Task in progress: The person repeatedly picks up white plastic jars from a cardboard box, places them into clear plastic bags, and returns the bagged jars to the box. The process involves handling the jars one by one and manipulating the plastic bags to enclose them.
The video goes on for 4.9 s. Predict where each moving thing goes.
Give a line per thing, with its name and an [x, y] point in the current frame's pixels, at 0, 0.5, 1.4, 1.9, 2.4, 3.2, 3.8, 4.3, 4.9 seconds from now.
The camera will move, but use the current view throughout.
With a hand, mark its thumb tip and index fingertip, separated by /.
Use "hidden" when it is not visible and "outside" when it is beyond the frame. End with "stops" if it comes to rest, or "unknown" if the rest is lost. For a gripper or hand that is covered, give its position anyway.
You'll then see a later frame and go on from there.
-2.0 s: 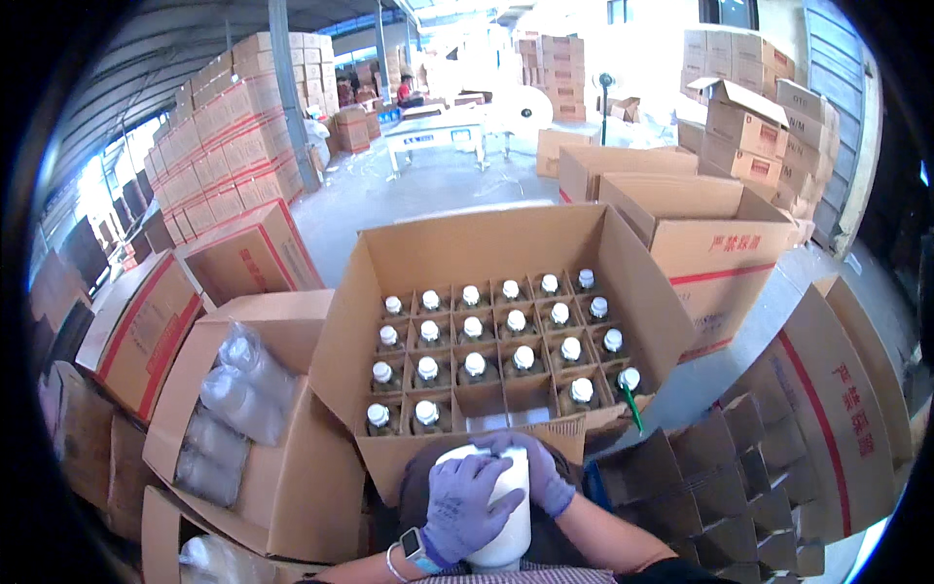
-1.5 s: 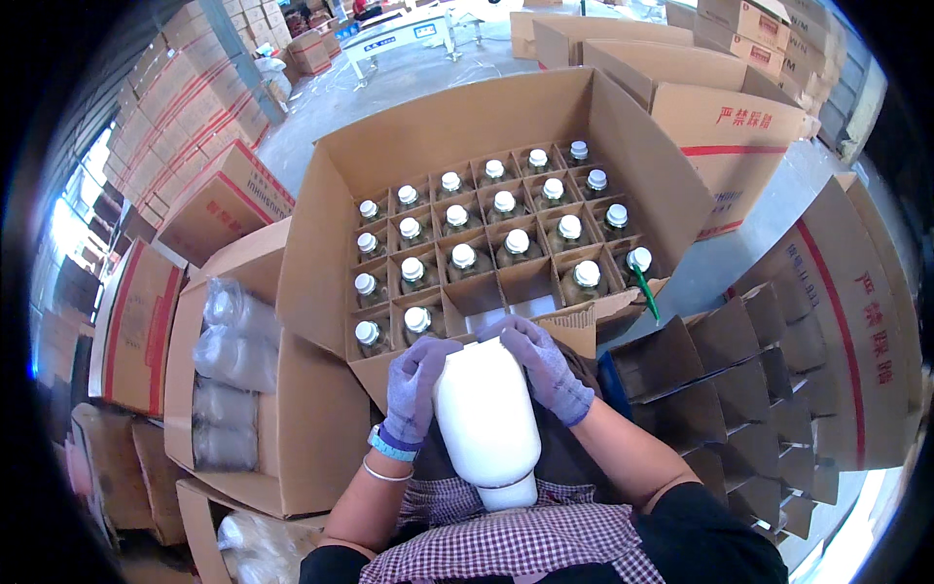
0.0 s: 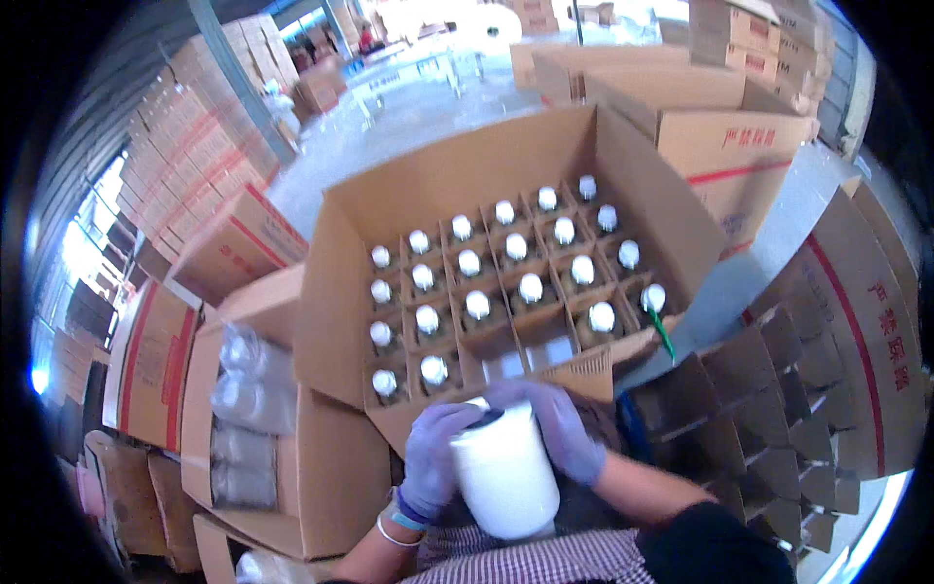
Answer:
white thermos jug with handle: [504, 474] [509, 437] [495, 445] [488, 441] [518, 443] [591, 407] [569, 465] [515, 465] [502, 464]
green-handled tool: [661, 333] [661, 333] [661, 333] [661, 333] [661, 333] [661, 333] [661, 333] [661, 333] [652, 355]
left hand: [479, 443]/[474, 406] [480, 395]/[489, 372] [440, 431]/[465, 413] [441, 428]/[459, 425] [472, 418]/[473, 406] [528, 475]/[511, 438] [516, 520]/[519, 468] [476, 512]/[473, 470] [460, 494]/[476, 473]
right hand: [515, 395]/[491, 407] [508, 452]/[485, 427] [513, 421]/[491, 411] [503, 422]/[488, 414] [514, 399]/[492, 398] [525, 439]/[514, 407] [548, 530]/[505, 475] [580, 343]/[589, 323] [643, 376]/[641, 360]

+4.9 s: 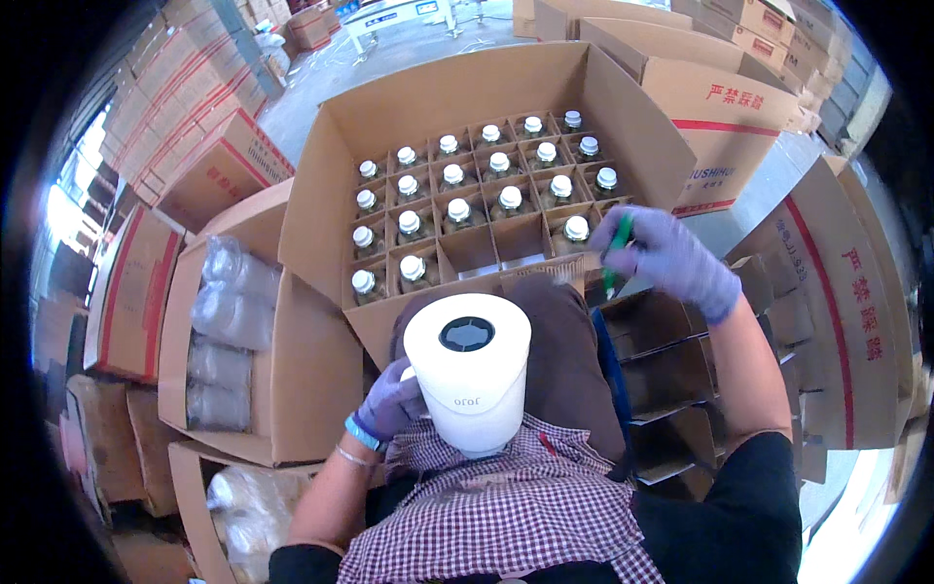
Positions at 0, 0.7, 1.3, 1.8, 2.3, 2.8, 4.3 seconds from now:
white thermos jug with handle: [471, 380] [498, 421] [501, 426] [510, 394] [476, 346] stops
green-handled tool: [617, 248] [485, 344] [460, 380] [550, 276] [612, 211] [610, 221] [612, 238]
clear plastic bag: hidden hidden hidden hidden hidden [275, 541] [398, 226]
left hand: [428, 384]/[444, 366] [468, 383]/[496, 358] [460, 395]/[500, 368] [494, 442]/[473, 381] [476, 375]/[454, 335] [258, 541]/[252, 560] [321, 246]/[337, 224]
right hand: [607, 256]/[605, 243] [561, 422]/[534, 425] [541, 417]/[510, 423] [538, 298]/[554, 279] [613, 219]/[620, 214] [609, 228]/[616, 208] [475, 222]/[474, 211]

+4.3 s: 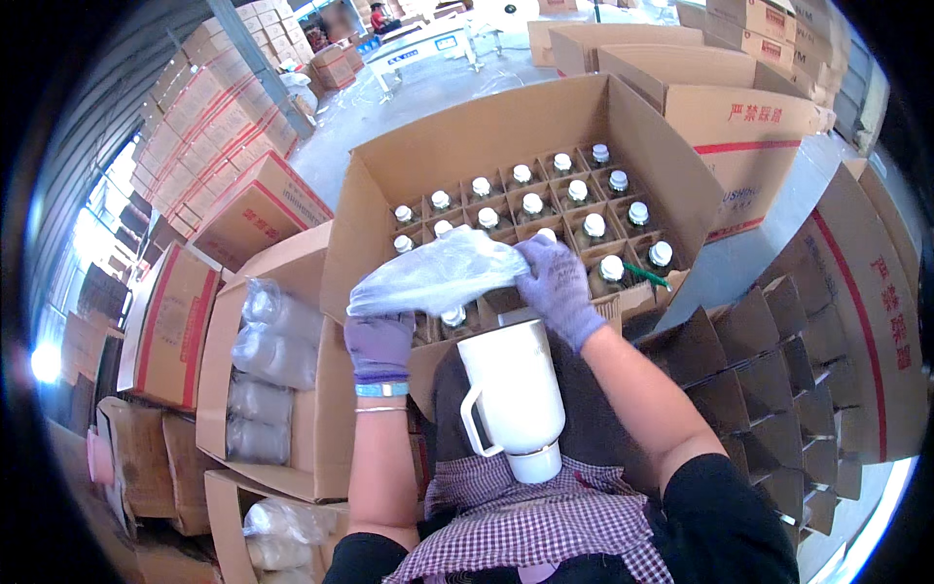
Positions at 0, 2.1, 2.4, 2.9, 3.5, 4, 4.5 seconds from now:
white thermos jug with handle: [350, 554] [350, 554] [350, 554] [353, 555] [335, 419] [409, 355] [442, 368]
white thermos cup cap: hidden hidden [393, 553] [390, 545] [448, 396] [605, 269] [607, 269]
left hand: [363, 294]/[378, 271] [322, 459]/[315, 441] [297, 563]/[300, 570] [323, 556]/[323, 555] [252, 483]/[233, 425] [329, 390]/[316, 362] [346, 381]/[383, 358]
right hand: [513, 269]/[512, 257] [809, 445]/[818, 441] [796, 361]/[803, 359] [704, 305]/[706, 291] [456, 378]/[420, 379] [595, 279]/[593, 237] [535, 385]/[503, 339]

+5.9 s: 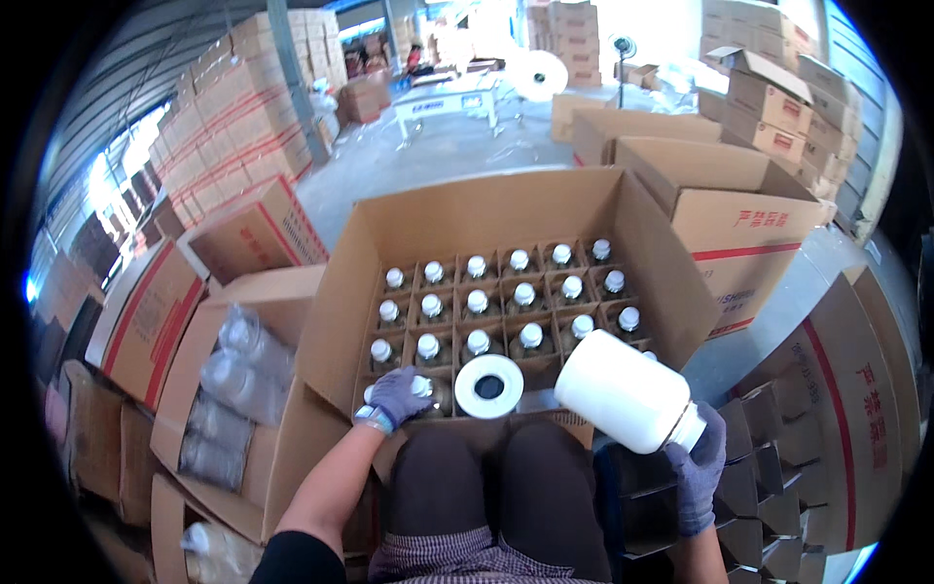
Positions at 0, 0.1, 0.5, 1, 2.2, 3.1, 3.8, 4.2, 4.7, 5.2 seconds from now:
white thermos jug with handle: [625, 393] [625, 396] [555, 456] [487, 517] [421, 546] [386, 437] [427, 473] [482, 488] [484, 503] [484, 503]
white thermos cup cap: [590, 376] [590, 376] [590, 376] [590, 376] [590, 376] [518, 401] [503, 529] hidden hidden hidden
white round thermos base with black center: [489, 387] [489, 387] [489, 387] [489, 387] [489, 387] [489, 387] [489, 387] [482, 378] [444, 409] [466, 429]
silver glass thermos liner with white cap: [423, 391] [416, 379] [383, 489] hidden [500, 574] [454, 421] [473, 460] [485, 484] [478, 499] hidden
left hand: [432, 402]/[414, 376] [413, 386]/[393, 361] [408, 504]/[376, 412] [426, 559]/[415, 513] [457, 551]/[435, 477] [326, 472]/[346, 442] [396, 521]/[379, 489] [471, 503]/[466, 482] [407, 430]/[435, 396] [481, 489]/[458, 434]
right hand: [672, 448]/[700, 410] [681, 449]/[706, 407] [678, 447]/[663, 401] [541, 487]/[547, 455] outside/[463, 555] [543, 425]/[540, 367] [510, 440]/[527, 401] [496, 405]/[482, 369] [469, 401]/[466, 373] [457, 443]/[458, 392]

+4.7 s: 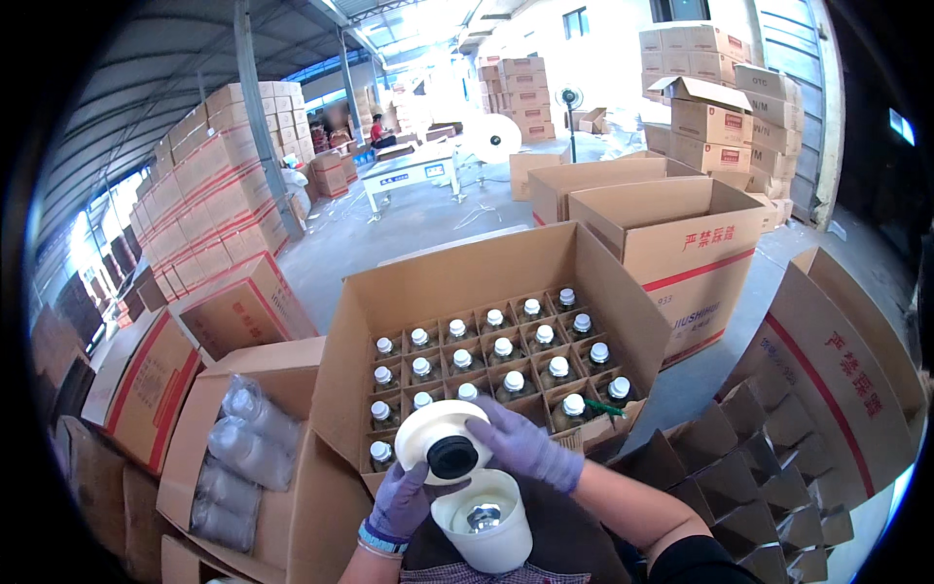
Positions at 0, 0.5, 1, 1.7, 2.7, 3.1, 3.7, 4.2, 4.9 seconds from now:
white thermos jug with handle: [486, 526] [486, 526] [486, 526] [491, 517] [491, 519] [484, 554] [494, 559] [498, 540] [511, 559]
green-handled tool: [604, 409] [604, 409] [604, 409] [604, 409] [604, 409] [604, 409] [604, 409] [600, 440] [582, 534]
white round thermos base with black center: [444, 444] [465, 455] [450, 488] [466, 466] [470, 467] [478, 490] [494, 531] [507, 507] [516, 550]
left hand: [415, 463]/[434, 437] [485, 502]/[459, 457] [458, 523]/[453, 453] [467, 494]/[468, 475] [429, 475]/[430, 471] [500, 492]/[498, 472] [461, 565]/[467, 528] [475, 567]/[454, 519] [463, 560]/[487, 525]
right hand: [463, 432]/[458, 414] [458, 472]/[453, 430] [464, 486]/[460, 437] [491, 485]/[480, 469] [492, 510]/[469, 481] [491, 583]/[444, 562] outside/[438, 579] [541, 413]/[549, 397] [568, 528]/[552, 511]

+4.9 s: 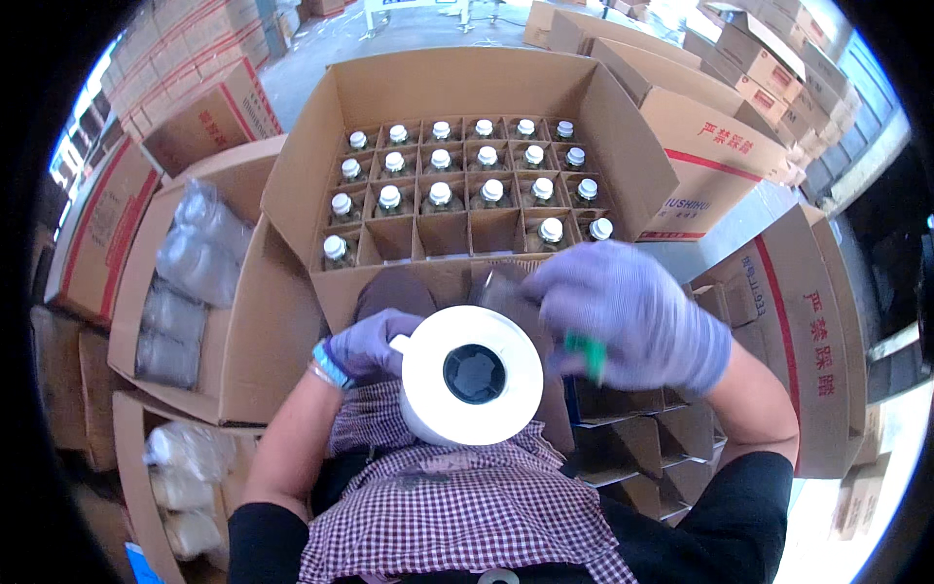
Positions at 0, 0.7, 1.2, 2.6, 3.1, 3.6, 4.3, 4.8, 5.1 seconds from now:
white thermos jug with handle: [464, 385] [466, 390] [438, 325] [448, 332] [448, 332] [445, 317] [646, 336] [747, 435] [714, 416]
green-handled tool: [581, 350] [535, 377] [589, 220] [579, 248] stops
clear plastic bag: [190, 450] [190, 450] [190, 450] [256, 180] [373, 214] [399, 249] [484, 260] [745, 438] [718, 412]
white thermos cup cap: hidden hidden [457, 399] [450, 403] [450, 403] [445, 409] [573, 372] [746, 480] hidden
white round thermos base with black center: [473, 374] [510, 370] [444, 264] hidden hidden hidden hidden hidden hidden
left hand: [413, 377]/[445, 339] [436, 399]/[444, 345] [430, 352]/[420, 311] [184, 149]/[248, 94] [348, 230]/[332, 201] [378, 295]/[369, 290] [526, 363]/[521, 338] [445, 372]/[461, 352] [305, 339]/[314, 319]
right hand: [556, 345]/[543, 316] [529, 384]/[536, 358] [584, 227]/[593, 223] [288, 324]/[280, 249] [412, 185]/[427, 192] [479, 285]/[484, 280] [536, 384]/[600, 343] [737, 467]/[766, 473] [715, 420]/[732, 417]

